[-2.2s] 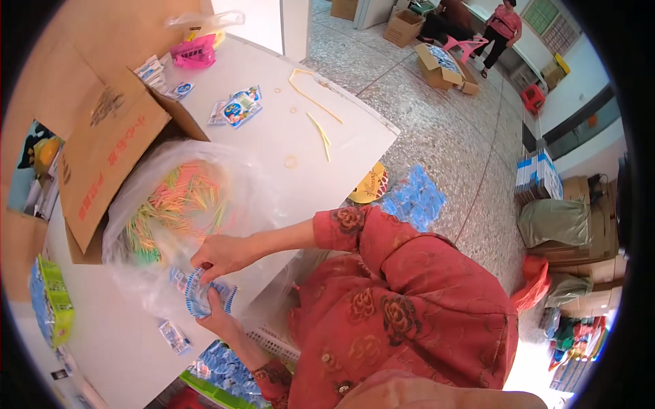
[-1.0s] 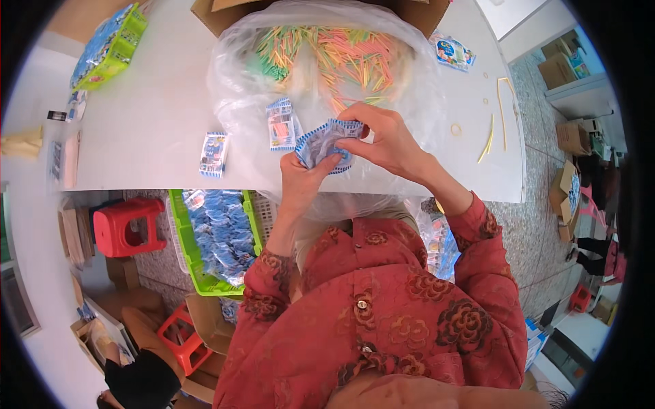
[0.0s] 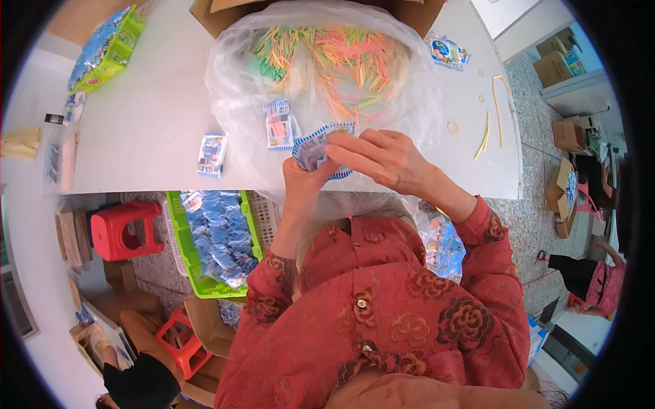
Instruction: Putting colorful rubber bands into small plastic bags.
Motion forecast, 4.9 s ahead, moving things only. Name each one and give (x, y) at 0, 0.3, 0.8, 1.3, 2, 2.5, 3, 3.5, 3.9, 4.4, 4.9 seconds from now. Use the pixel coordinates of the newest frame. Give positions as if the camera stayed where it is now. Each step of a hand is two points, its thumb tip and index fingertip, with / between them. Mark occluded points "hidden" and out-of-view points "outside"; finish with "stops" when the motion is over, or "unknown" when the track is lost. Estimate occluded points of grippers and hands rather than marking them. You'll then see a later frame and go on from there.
stack of small blue-and-white plastic bags: (317, 152) (322, 158) (317, 166) (308, 159) (303, 160) (303, 161) (304, 157) (320, 140) (326, 140) stops
small blue-and-white plastic bag: (329, 147) (332, 155) (326, 163) (316, 155) (312, 155) (312, 157) (313, 152) (326, 137) (331, 136) (329, 134) (334, 132)
bunch of colorful rubber bands: hidden hidden hidden hidden hidden hidden (363, 84) (380, 82) (377, 96) (366, 105) (363, 93)
left hand: (336, 160)/(331, 143) (341, 166)/(336, 153) (335, 172)/(332, 166) (322, 165)/(313, 148) (318, 166)/(309, 148) (317, 167)/(307, 150) (318, 161)/(312, 148) (334, 147)/(328, 134) (341, 145)/(336, 134) (338, 143)/(333, 138) (335, 140)/(327, 139)
right hand: (363, 159)/(340, 148) (351, 158)/(349, 143) (343, 169)/(340, 162) (369, 75)/(360, 69) (364, 83)/(359, 78) (362, 81)/(358, 77) (355, 90)/(357, 89) (373, 86)/(371, 86) (367, 103)/(365, 96) (362, 112)/(362, 107) (352, 93)/(373, 99)

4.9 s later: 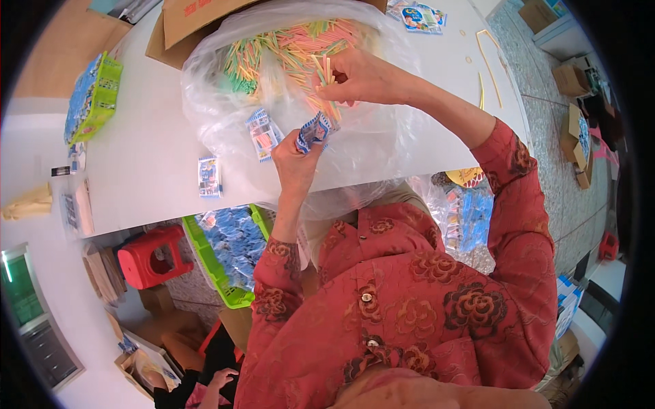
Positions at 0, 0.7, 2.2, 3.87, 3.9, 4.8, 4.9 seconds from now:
stack of small blue-and-white plastic bags: (311, 135) (308, 134) (311, 134) (273, 152) (272, 152) (277, 157) (278, 158)
small blue-and-white plastic bag: (316, 130) (314, 130) (320, 130) (284, 143) (284, 144) (290, 147) (290, 148)
bunch of colorful rubber bands: (327, 87) (321, 92) (314, 103) (289, 146) (288, 146) (293, 151) (293, 152)
left hand: (319, 139)/(311, 138) (322, 137)/(318, 130) (328, 136)/(323, 124) (289, 156)/(273, 139) (288, 156)/(273, 139) (293, 158)/(279, 142) (294, 159)/(280, 144)
right hand: (316, 90)/(341, 90) (316, 102)/(325, 100) (306, 99)/(299, 102) (315, 76)/(313, 69) (312, 76)/(311, 69) (313, 104)/(320, 98) (310, 103)/(320, 98)

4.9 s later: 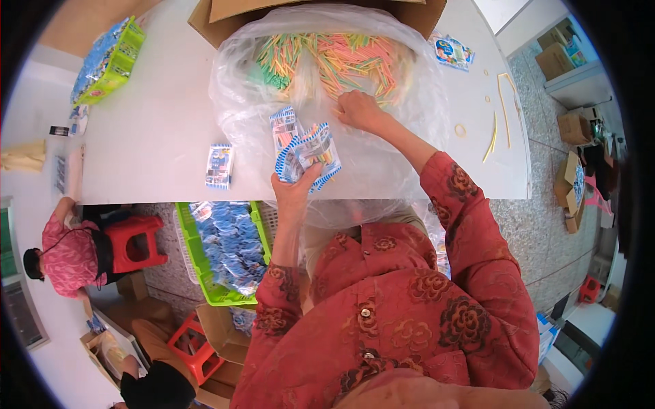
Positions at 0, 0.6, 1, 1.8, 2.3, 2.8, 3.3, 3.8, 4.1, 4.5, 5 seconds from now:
stack of small blue-and-white plastic bags: (302, 160) (308, 158) (319, 153) (333, 153) (332, 153) (336, 151) (326, 151) (314, 172) (324, 191) (335, 197) (293, 213)
small blue-and-white plastic bag: (316, 152) (324, 151) (336, 146) (348, 150) (349, 152) (353, 152) (355, 143) (378, 124) (366, 145) (337, 175) (309, 167)
bunch of colorful rubber bands: hidden (351, 100) (369, 89) (361, 113) (362, 120) hidden hidden hidden hidden hidden hidden
left hand: (318, 164)/(306, 146) (324, 162)/(316, 146) (337, 159)/(331, 145) (350, 159)/(345, 143) (351, 164)/(342, 144) (355, 161)/(346, 138) (346, 155)/(336, 132) (306, 162)/(307, 151) (320, 185)/(318, 171) (332, 202)/(330, 196) (290, 213)/(295, 205)
right hand: (335, 113)/(344, 109) (349, 106)/(356, 105) (364, 89)/(358, 89) (357, 119)/(357, 118) (356, 129)/(356, 125) (354, 132)/(336, 119) (369, 127)/(361, 128) (388, 118)/(380, 115) (373, 131)/(367, 131) (345, 176)/(333, 166) (308, 165)/(308, 162)

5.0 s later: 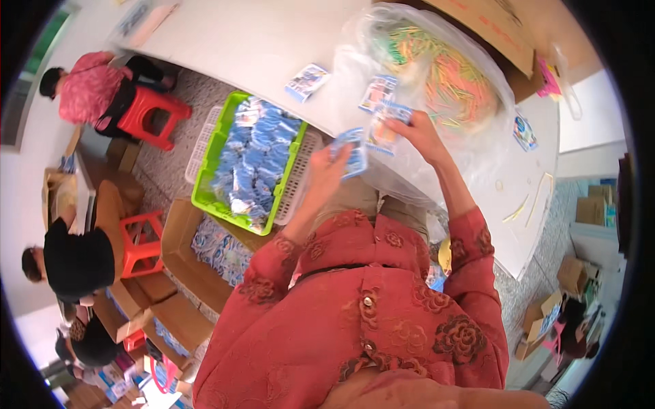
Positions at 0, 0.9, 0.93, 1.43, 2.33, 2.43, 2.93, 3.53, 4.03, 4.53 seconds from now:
stack of small blue-and-white plastic bags: (350, 152) (370, 155) (372, 156) (388, 150) (400, 157) (395, 150) (384, 143) (383, 145) (383, 147) (393, 147)
small blue-and-white plastic bag: (387, 127) (381, 102) stops
left hand: (350, 149)/(355, 148) (376, 152)/(377, 148) (377, 153)/(378, 149) (392, 160)/(392, 147) (403, 169)/(404, 156) (400, 163)/(400, 150) (390, 153)/(387, 139) (388, 156)/(387, 139) (387, 158)/(387, 143) (397, 157)/(398, 142)
right hand: (388, 124)/(386, 124) (383, 147)/(386, 144) (385, 147)/(388, 145) (410, 148)/(412, 137) (418, 164)/(419, 158) (433, 139)/(432, 135) (456, 91)/(456, 88) (449, 87)/(450, 81) (451, 90)/(455, 77) (438, 119)/(443, 121)

